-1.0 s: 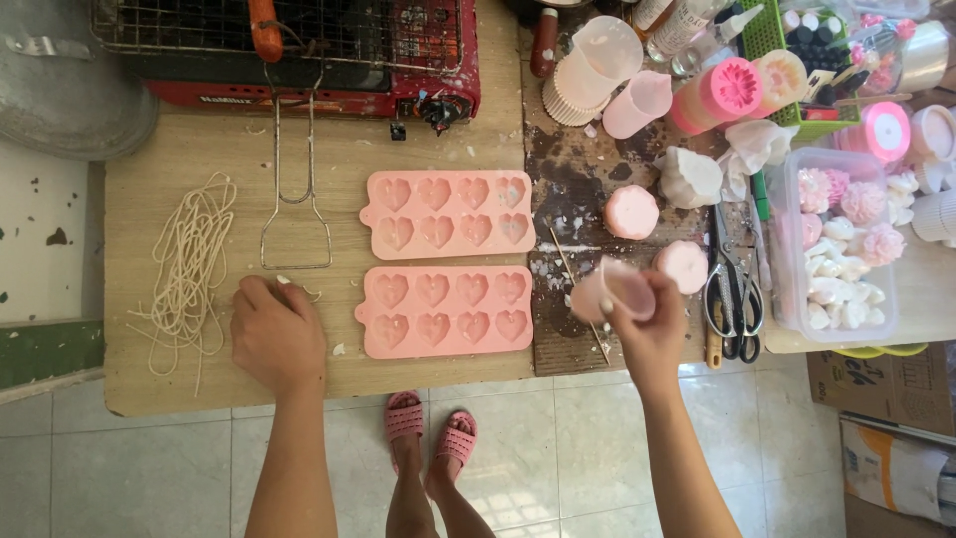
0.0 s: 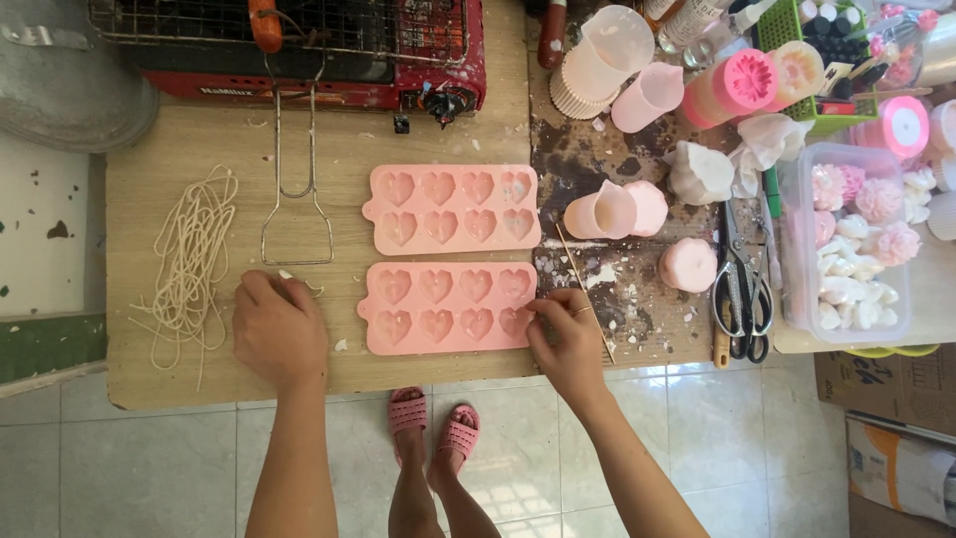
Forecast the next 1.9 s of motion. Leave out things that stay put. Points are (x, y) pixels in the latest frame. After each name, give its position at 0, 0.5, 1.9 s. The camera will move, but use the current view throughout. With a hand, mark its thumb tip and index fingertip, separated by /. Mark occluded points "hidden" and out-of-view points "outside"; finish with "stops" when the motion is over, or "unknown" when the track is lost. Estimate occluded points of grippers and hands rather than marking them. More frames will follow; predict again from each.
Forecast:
right hand: (534, 319)/(533, 305) (521, 332)/(518, 316) (482, 323)/(484, 317)

